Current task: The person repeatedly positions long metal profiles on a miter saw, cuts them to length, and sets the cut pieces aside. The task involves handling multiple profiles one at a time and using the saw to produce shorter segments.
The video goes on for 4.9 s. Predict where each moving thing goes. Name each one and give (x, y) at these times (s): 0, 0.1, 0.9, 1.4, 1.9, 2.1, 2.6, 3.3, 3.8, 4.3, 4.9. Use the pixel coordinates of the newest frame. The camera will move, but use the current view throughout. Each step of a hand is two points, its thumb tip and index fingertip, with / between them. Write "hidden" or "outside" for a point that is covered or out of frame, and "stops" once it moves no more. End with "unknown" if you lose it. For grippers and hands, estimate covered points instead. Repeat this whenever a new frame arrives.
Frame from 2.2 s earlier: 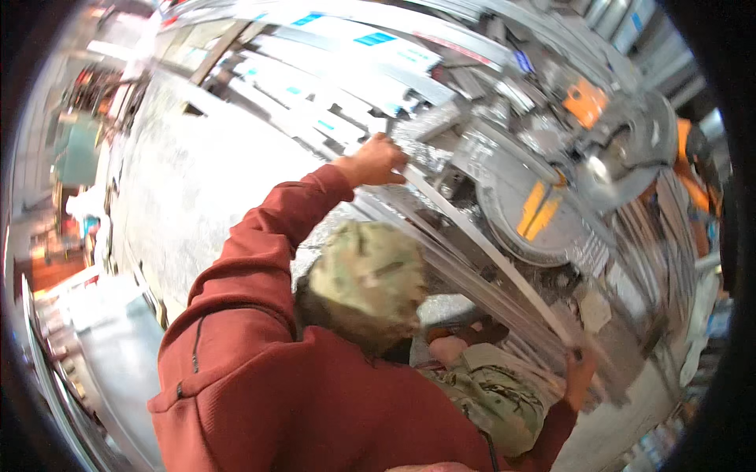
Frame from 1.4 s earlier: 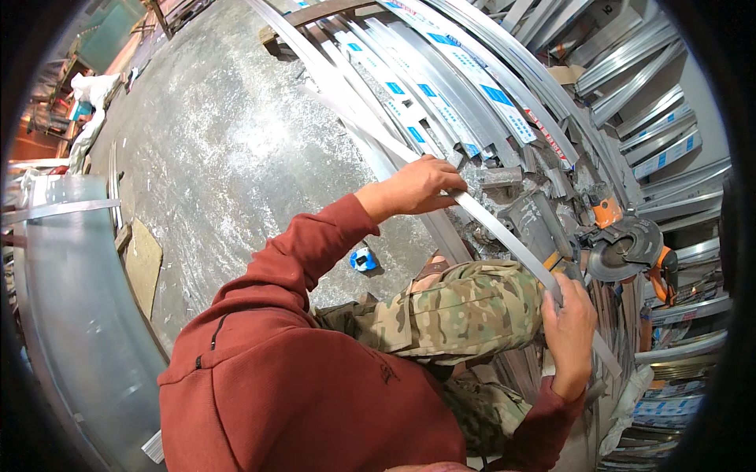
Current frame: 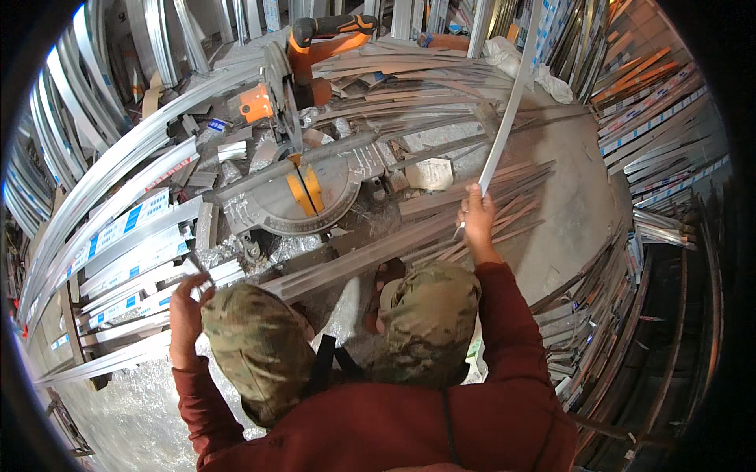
sheet of paper with notes: (430, 173) (430, 173) (430, 173) (426, 172) (418, 148) stops
short aluminum strip: hidden hidden hidden hidden (455, 165) (458, 166) (459, 175) (470, 180) (464, 176) (473, 176) (448, 116)
left hand: (207, 291)/(202, 277) (227, 299)/(227, 289) (282, 298)/(276, 306) (268, 307)/(261, 319) (266, 312)/(259, 324) (266, 310)/(259, 322) (271, 290)/(268, 300) (274, 288)/(270, 289) (270, 300)/(264, 302) stops
right hand: (475, 185)/(466, 191) (463, 183)/(457, 189) (428, 208)/(429, 207) (438, 184)/(444, 187) (442, 174)/(442, 172) (438, 177)/(440, 175) (423, 195)/(416, 196) (409, 213)/(405, 221) (427, 196)/(426, 201) (440, 194)/(436, 196) (422, 131)/(418, 131)

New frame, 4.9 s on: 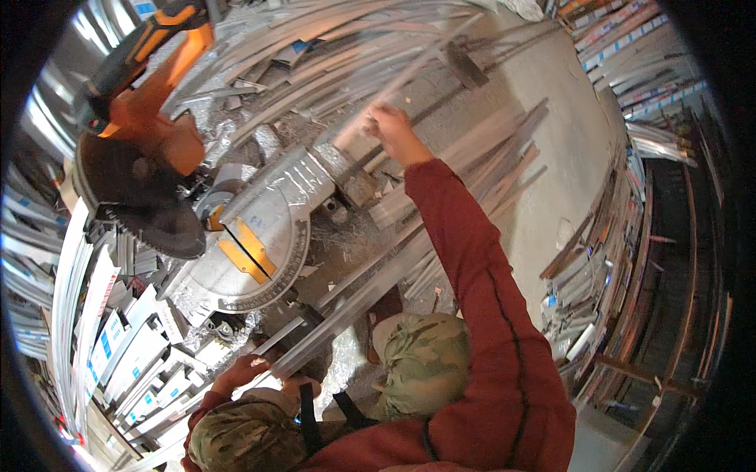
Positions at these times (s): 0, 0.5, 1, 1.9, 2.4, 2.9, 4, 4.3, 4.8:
long aluminum profile: hidden (291, 331) (293, 317) (176, 359) (190, 363) (162, 380) (188, 285) (193, 276) (194, 279)
left hand: (270, 366)/(264, 363) (269, 376)/(265, 370) (244, 359)/(241, 358) (209, 378)/(194, 375) (207, 359)/(196, 357) (154, 402)/(151, 406) (170, 318)/(161, 324) (179, 298)/(169, 303) (183, 294)/(175, 303)
right hand: (372, 107)/(367, 109) (425, 230)/(421, 225) (417, 233)/(423, 216) (409, 158)/(420, 151) (328, 242)/(340, 227) (387, 189)/(395, 174) (333, 156)/(341, 126) (331, 151)/(352, 125) (347, 75)/(368, 60)

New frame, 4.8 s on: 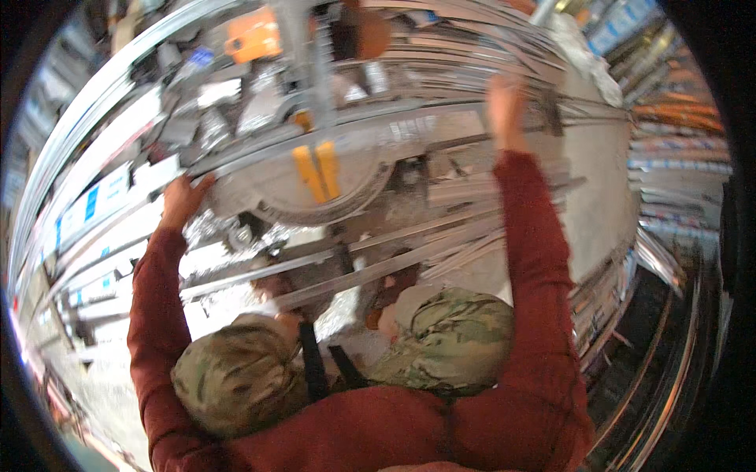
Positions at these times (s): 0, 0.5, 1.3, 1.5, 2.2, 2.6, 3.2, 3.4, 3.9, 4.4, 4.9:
orange miter saw head: (337, 33) (347, 56) (354, 134) (355, 131) (354, 137) (354, 139) (341, 30) stops
long aluminum profile: (230, 169) (224, 166) (225, 163) (226, 161) (226, 159) (225, 160) (212, 172) (198, 175) (180, 201) (177, 207) (175, 212)
cut aluminum strip: hidden hidden hidden hidden hidden hidden (440, 120) (452, 111) (488, 200) (502, 213) hidden
left hand: (213, 178)/(194, 184) (225, 169)/(209, 174) (227, 166)/(210, 171) (226, 165)/(210, 170) (226, 165)/(210, 169) (226, 164)/(209, 167) (212, 175)/(197, 174) (188, 188)/(176, 187) (169, 211)/(154, 219) (166, 216)/(159, 217) (169, 216)/(153, 227)
right hand: (488, 73)/(506, 72) (391, 18)/outside (388, 202)/(416, 177) (389, 203)/(418, 178) (383, 214)/(414, 188) (380, 222)/(411, 197) (507, 76)/(503, 56) (444, 119)/(441, 107) (454, 212)/(455, 206) (486, 233)/(487, 228) (486, 214)/(486, 204)

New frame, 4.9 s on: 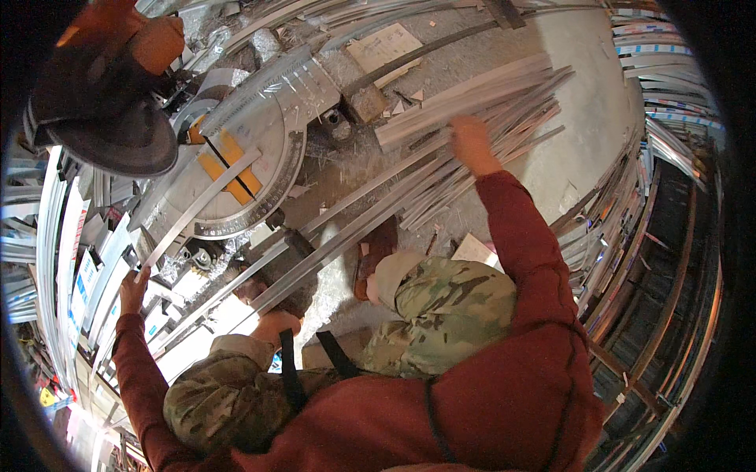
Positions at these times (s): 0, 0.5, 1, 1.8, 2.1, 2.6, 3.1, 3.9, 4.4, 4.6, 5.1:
orange miter saw head: (104, 83) (104, 83) (104, 83) (104, 83) (104, 83) (104, 83) (104, 83) (104, 83) (129, 103) (174, 137) (208, 130)
long aluminum profile: (151, 260) (152, 263) (153, 261) (155, 258) (167, 253) (179, 243) (168, 207) (168, 204) (167, 204) (168, 196) (163, 198)
bundle of flat aluminum strips: (461, 98) (464, 93) (471, 94) (456, 44) stops
left hand: (146, 267)/(140, 281) (144, 272)/(138, 285) (145, 273)/(139, 286) (152, 271)/(146, 279) (157, 271)/(148, 273) (160, 280)/(155, 279) (142, 244)/(142, 253) (160, 216)/(152, 234) (162, 211)/(156, 225) (165, 205)/(158, 218) (160, 202)/(150, 210)
right hand: (458, 137)/(454, 126) (413, 140)/(401, 121) (438, 105)/(449, 106) (438, 73)/(442, 68) (417, 82)/(420, 66) (406, 80)/(401, 66) (357, 40)/(361, 38) outside (107, 68)/outside (195, 171)/(245, 108) (246, 218)/(284, 169)

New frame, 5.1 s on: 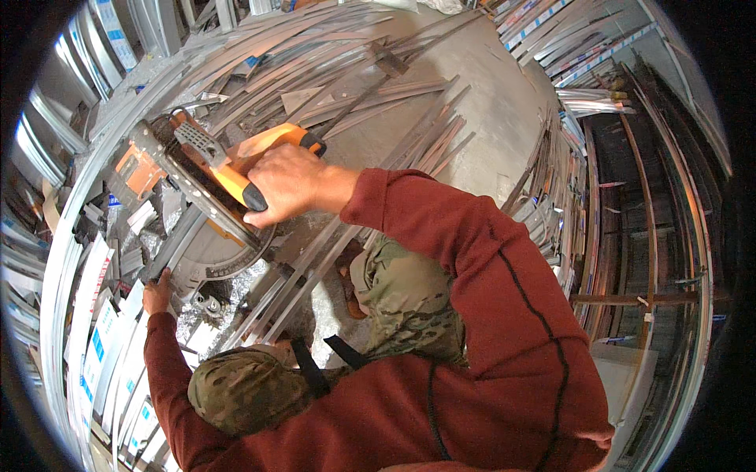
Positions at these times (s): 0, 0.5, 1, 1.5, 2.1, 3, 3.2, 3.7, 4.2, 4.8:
orange miter saw head: (219, 177) (220, 178) (219, 180) (221, 182) (126, 148) stops
long aluminum profile: (168, 269) (166, 270) (166, 272) (167, 271) (167, 280) (161, 308) (162, 307) (156, 304) (154, 291) (151, 296)
cut aluminum strip: hidden hidden hidden hidden (287, 126) (287, 126) (287, 126) (294, 123) (384, 152) (357, 153)
bundle of flat aluminum strips: (372, 104) (372, 104) (372, 104) (372, 104) (372, 104) (363, 104) (351, 98) (339, 98) stops
left hand: (167, 269)/(156, 283) (166, 271)/(154, 284) (166, 272)/(154, 285) (167, 272)/(158, 287) (166, 280)/(156, 290) (152, 319)/(147, 320) (153, 308)/(144, 312) (156, 302)/(154, 311) (158, 296)/(145, 300) (155, 304)/(142, 307)
right hand: (252, 219)/(271, 189) (258, 227)/(273, 193) (263, 233)/(272, 198) (269, 237)/(278, 200) (350, 74)/(351, 71) (322, 132)/(354, 127) (326, 128)/(347, 120) (303, 119)/(305, 113) (370, 150)/(382, 137) (360, 193)/(354, 179)

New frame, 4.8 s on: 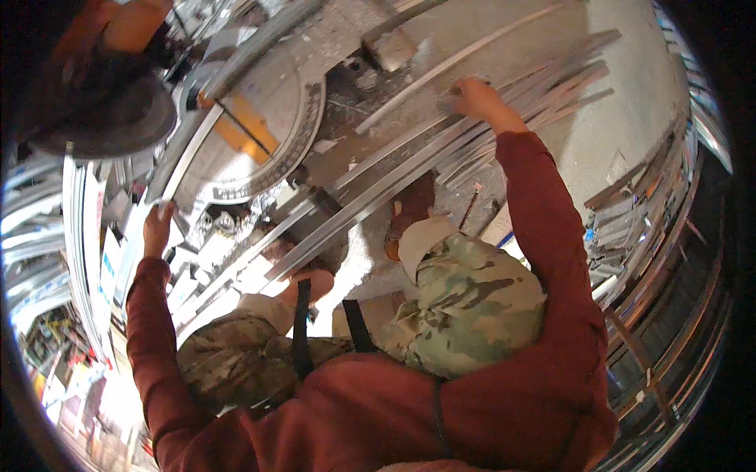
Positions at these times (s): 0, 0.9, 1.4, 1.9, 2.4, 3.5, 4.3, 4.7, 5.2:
long thin aluminum profile: (289, 224) (316, 175) (325, 168) stops
bunch of short aluminum strips: hidden (553, 119) (543, 124) (544, 123) (568, 165) (586, 165) stops
bunch of short aluminum strips: hidden hidden (530, 111) (530, 111) (530, 111) (546, 140) (579, 155) stops
pair of short aluminum strips: hidden hidden hidden hidden (540, 116) (540, 116) (537, 123) (543, 122) (569, 152)
right hand: (455, 103)/(452, 82) (437, 110)/(434, 91) (492, 137)/(487, 145) (497, 131)/(496, 141) (524, 180)/(538, 187) (515, 150)/(511, 158) (485, 130)/(480, 139) (499, 133)/(496, 139) (506, 142)/(521, 146)

